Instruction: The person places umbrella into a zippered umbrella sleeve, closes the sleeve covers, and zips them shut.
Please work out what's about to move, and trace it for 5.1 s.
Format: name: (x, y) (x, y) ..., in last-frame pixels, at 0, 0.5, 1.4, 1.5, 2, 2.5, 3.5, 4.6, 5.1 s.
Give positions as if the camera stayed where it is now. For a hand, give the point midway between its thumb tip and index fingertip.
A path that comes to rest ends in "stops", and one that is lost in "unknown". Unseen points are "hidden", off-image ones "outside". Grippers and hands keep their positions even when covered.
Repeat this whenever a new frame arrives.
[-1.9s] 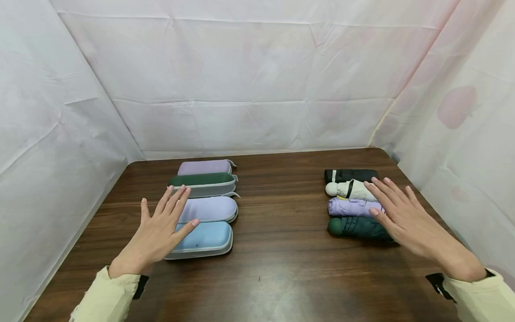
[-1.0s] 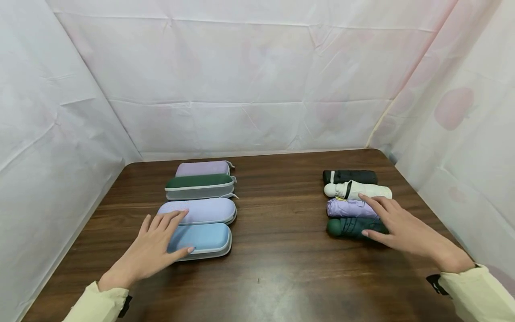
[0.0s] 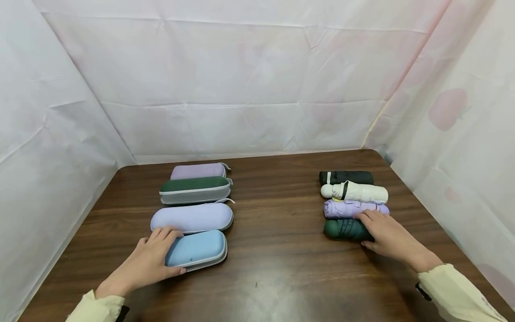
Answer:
light blue zippered case: (191, 251) (195, 258) (264, 233) (268, 232) (273, 230) (272, 229) (273, 231) stops
dark green folded umbrella: (358, 230) (358, 230) (358, 230) (358, 230) (358, 230) (354, 229) (297, 232) (269, 240) (270, 241)
left hand: (182, 255) (190, 251) (259, 217) (264, 216) (273, 215) (270, 213) (271, 215) stops
right hand: (359, 231) (359, 232) (357, 232) (357, 232) (358, 231) (354, 230) (299, 230) (270, 239) (268, 240)

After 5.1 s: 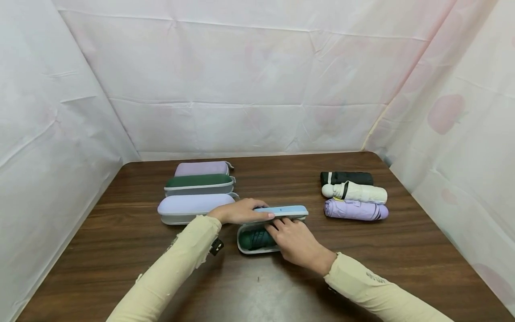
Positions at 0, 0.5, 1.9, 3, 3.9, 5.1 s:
left hand: (272, 215) (272, 216) (272, 242) (239, 227) (231, 237) (248, 237)
right hand: (270, 237) (295, 215) (290, 241) (288, 244) (289, 241) (284, 230)

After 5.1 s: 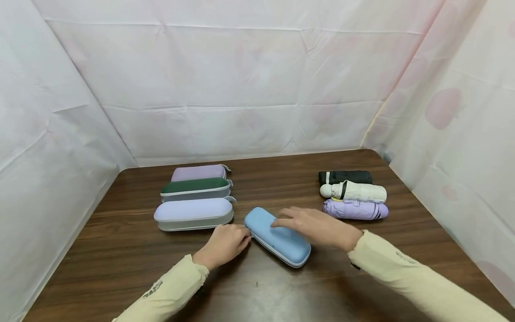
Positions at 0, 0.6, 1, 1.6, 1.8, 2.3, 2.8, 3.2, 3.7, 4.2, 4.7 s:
left hand: (245, 241) (246, 241) (251, 244) (253, 247) (253, 248) (252, 249) (249, 248) (247, 247) (245, 247) (249, 243) (238, 249)
right hand: (281, 233) (272, 236) (274, 242) (274, 245) (274, 245) (276, 242) (276, 239) stops

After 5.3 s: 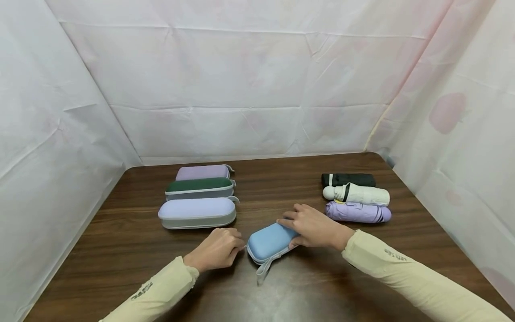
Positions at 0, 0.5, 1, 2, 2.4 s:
light blue zippered case: (278, 239) (281, 233) (279, 237) (281, 237) (280, 218)
left hand: (238, 252) (241, 260) (250, 264) (250, 239) (250, 222)
right hand: (282, 236) (281, 235) (279, 237) (301, 234) (302, 220)

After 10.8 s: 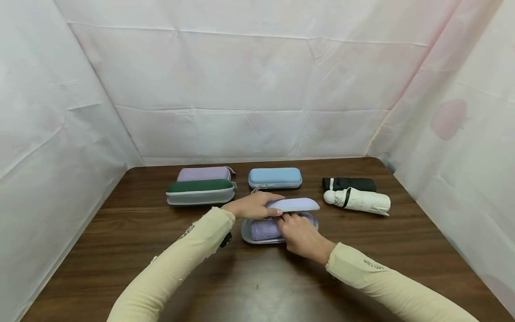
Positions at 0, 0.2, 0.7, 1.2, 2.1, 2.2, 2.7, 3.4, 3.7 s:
left hand: (283, 206) (283, 206) (283, 208) (283, 218) (277, 221) (272, 213) (249, 215) (240, 220) (235, 226)
right hand: (282, 230) (282, 231) (298, 217) (288, 217) (289, 224) stops

